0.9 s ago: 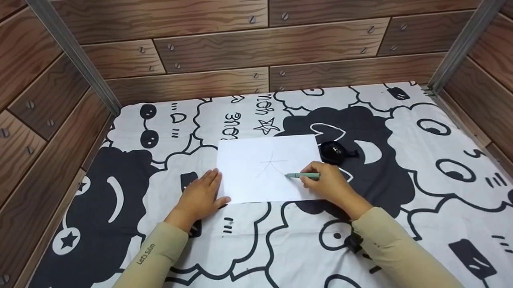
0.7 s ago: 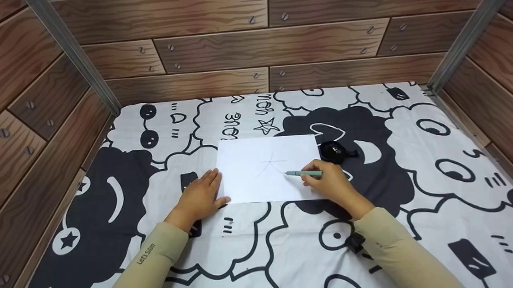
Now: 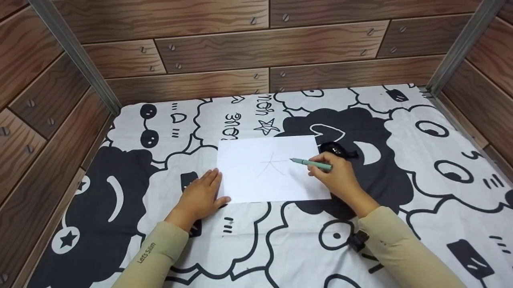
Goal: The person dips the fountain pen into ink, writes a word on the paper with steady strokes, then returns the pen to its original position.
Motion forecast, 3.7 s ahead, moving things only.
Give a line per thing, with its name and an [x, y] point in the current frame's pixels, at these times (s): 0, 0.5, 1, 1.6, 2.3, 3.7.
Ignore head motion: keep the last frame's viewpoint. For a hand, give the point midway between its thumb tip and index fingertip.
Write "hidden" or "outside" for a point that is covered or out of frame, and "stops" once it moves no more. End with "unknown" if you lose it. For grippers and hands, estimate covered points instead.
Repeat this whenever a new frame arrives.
green fountain pen: [311, 163] [320, 155] [329, 150] [339, 144] [356, 142] [353, 156]
right hand: [316, 168] [323, 159] [332, 155] [345, 149] [364, 150] [360, 165]

